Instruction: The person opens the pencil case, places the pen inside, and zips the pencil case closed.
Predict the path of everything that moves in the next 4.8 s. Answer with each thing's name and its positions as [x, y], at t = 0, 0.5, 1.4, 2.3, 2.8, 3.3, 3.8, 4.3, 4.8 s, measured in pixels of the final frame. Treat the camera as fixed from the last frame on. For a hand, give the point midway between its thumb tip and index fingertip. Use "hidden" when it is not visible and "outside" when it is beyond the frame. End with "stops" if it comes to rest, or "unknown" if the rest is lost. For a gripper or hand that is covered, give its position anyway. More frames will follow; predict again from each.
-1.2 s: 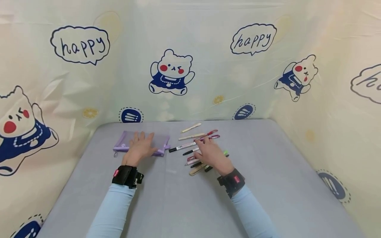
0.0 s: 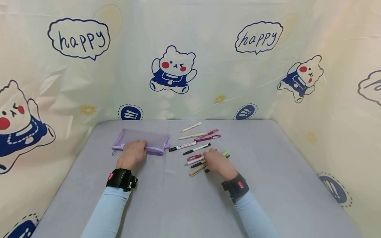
purple mesh pencil case: [142, 141] [144, 140] [150, 147] [153, 147] [156, 148] [156, 150] [159, 152] [162, 152] [162, 151]
black pen: [209, 170] [209, 170] [217, 166] [214, 155] [216, 143] [212, 147] [199, 143] [189, 143] [175, 143]
left hand: [140, 148] [138, 148] [142, 146] [144, 138] [147, 138] [145, 138] [148, 140] [152, 141] [153, 141]
right hand: [200, 162] [204, 166] [206, 166] [208, 157] [210, 145] [203, 141] [190, 137] [181, 138] [166, 138]

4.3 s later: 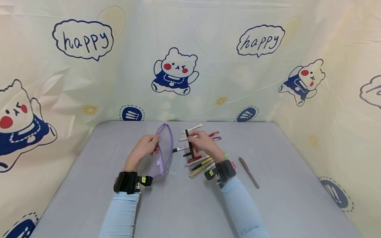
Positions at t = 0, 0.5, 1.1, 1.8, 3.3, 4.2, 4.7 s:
black pen: [190, 144] [175, 144] [164, 152] hidden hidden hidden hidden
right hand: [182, 140] [166, 139] [161, 138] [170, 143] [220, 156] [233, 165] [236, 167]

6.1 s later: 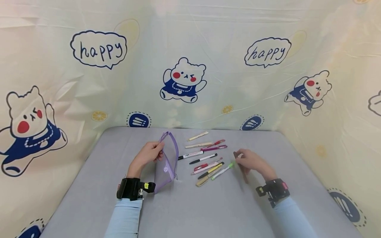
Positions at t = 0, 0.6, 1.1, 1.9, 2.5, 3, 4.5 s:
brown pen: [241, 167] [227, 157] [218, 152] [193, 150] [181, 150] [172, 161] hidden
right hand: [230, 159] [216, 148] [207, 143] [183, 142] [170, 142] [166, 142] [193, 163]

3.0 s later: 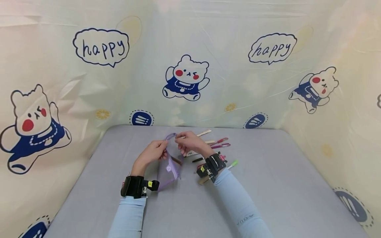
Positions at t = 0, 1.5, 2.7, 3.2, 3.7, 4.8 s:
white pen with green cap: [230, 166] [230, 166] [230, 166] [230, 166] [219, 174] [219, 174]
right hand: [169, 140] [196, 161] [216, 169] [217, 171] [218, 171] [213, 167]

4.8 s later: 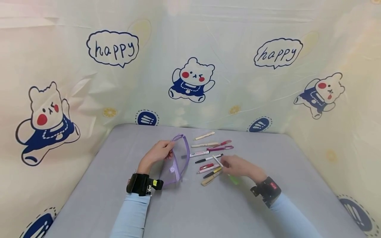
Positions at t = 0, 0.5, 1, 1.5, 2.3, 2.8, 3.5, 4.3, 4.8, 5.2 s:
white pen with green cap: [225, 170] [218, 165] [208, 160] [203, 156] [186, 153] [183, 155] [168, 170] stops
right hand: [216, 168] [211, 164] [201, 158] [195, 154] [177, 151] [175, 150] [180, 154] [198, 160] [207, 167] [209, 172]

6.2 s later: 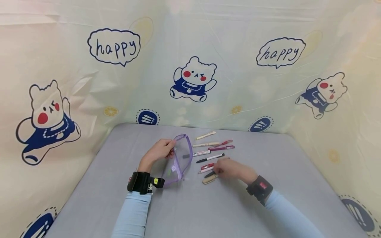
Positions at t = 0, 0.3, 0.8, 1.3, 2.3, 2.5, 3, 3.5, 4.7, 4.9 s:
tan wood-colored pen: [214, 177] [215, 177] [215, 175] [215, 170] [211, 160] [211, 160] [206, 171] [201, 161] [187, 153] [186, 152]
right hand: [212, 175] [212, 176] [212, 176] [212, 174] [207, 165] [206, 164] [206, 162] [204, 152] [189, 153] [187, 153]

